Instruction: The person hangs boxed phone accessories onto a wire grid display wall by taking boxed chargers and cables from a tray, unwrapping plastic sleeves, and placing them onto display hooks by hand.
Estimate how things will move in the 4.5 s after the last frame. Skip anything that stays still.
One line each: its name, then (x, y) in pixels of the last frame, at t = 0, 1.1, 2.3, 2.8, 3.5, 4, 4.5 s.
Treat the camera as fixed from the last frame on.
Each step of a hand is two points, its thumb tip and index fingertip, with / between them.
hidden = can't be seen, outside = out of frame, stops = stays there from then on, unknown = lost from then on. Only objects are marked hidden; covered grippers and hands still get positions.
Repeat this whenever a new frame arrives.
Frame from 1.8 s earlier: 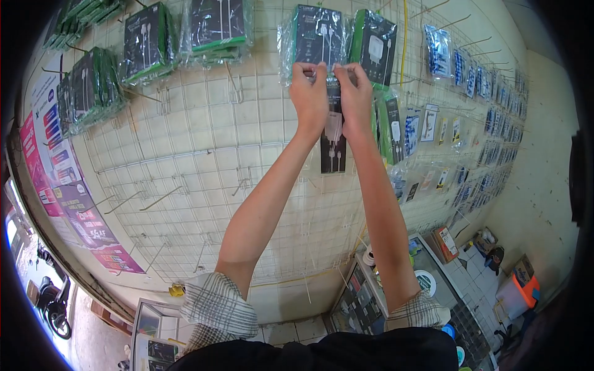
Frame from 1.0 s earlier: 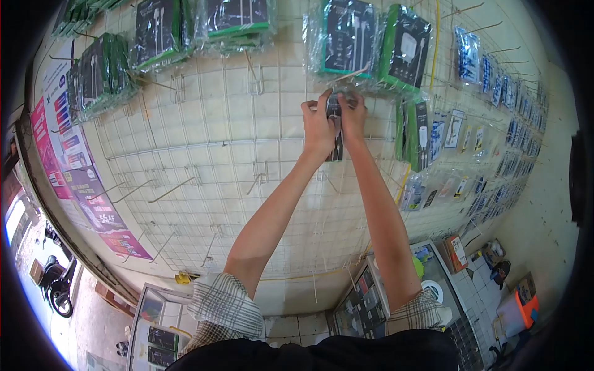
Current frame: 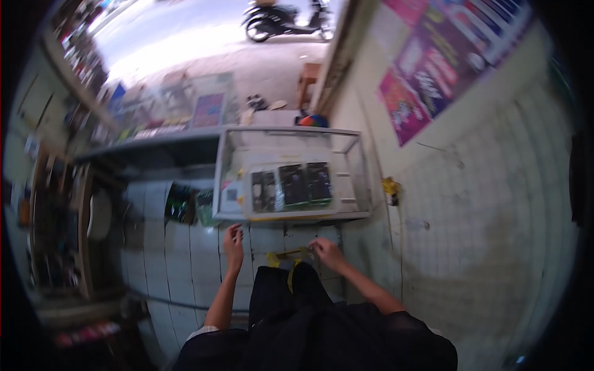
narrow black and green charger box: (269, 190) (267, 183) (471, 297) outside hidden hidden hidden
left hand: (239, 231)/(239, 226) (263, 191)/(257, 192) (481, 299)/(501, 273) (474, 370)/(490, 361) unknown
right hand: (315, 246)/(312, 244) (264, 195)/(262, 195) (449, 301)/(470, 295) unknown

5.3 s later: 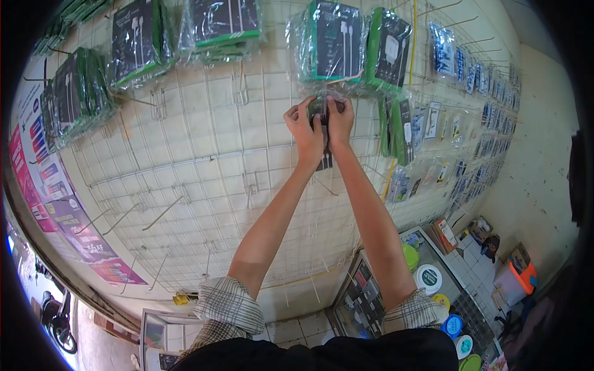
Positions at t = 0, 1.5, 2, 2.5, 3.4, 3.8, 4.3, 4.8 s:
narrow black and green charger box: hidden outside outside outside (214, 279) (251, 256) (300, 243) (356, 155)
left hand: (318, 117)/(313, 97) outside outside outside (231, 289)/(202, 265) (248, 249)/(216, 221) (296, 202)/(292, 198) (358, 83)/(355, 86)
right hand: (328, 97)/(331, 97) outside outside outside (214, 267)/(215, 261) (257, 230)/(259, 226) (309, 202)/(319, 195) (378, 82)/(383, 82)

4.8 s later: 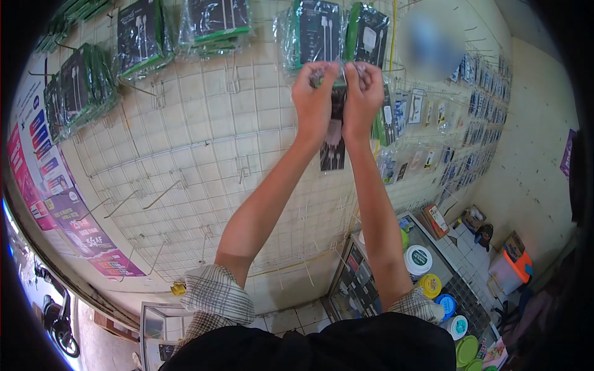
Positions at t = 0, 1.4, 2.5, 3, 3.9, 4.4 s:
narrow black and green charger box: (333, 128) (314, 121) stops
wide black and green cable box: outside outside outside outside (170, 258) (248, 199)
left hand: (333, 67)/(331, 70) (293, 165)/(287, 142) outside outside (173, 267)/(145, 258) (241, 205)/(216, 186)
right hand: (351, 66)/(356, 66) (338, 136)/(347, 124) (177, 367)/(170, 365) outside/(167, 363) (177, 261)/(181, 228) (260, 215)/(279, 187)

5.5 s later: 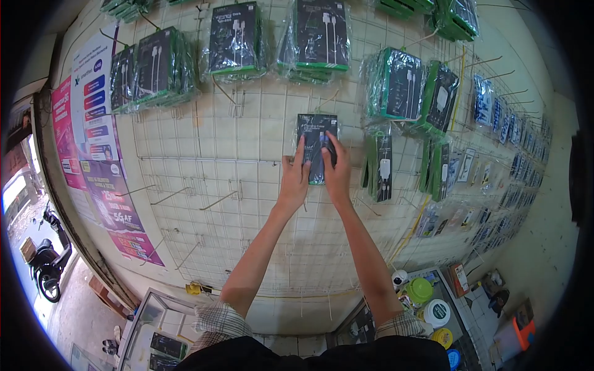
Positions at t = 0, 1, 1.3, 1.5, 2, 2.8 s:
wide black and green cable box: (162, 364) (162, 364) (162, 364) (162, 364) (164, 365) (135, 322)
left hand: (308, 163)/(301, 139) (194, 360)/(191, 354) outside outside outside (139, 335)/(130, 328)
right hand: (326, 149)/(331, 134) (267, 343)/(261, 345) (250, 353)/(247, 355) (206, 350)/(205, 353) (171, 365)/(158, 355) (136, 317)/(131, 293)

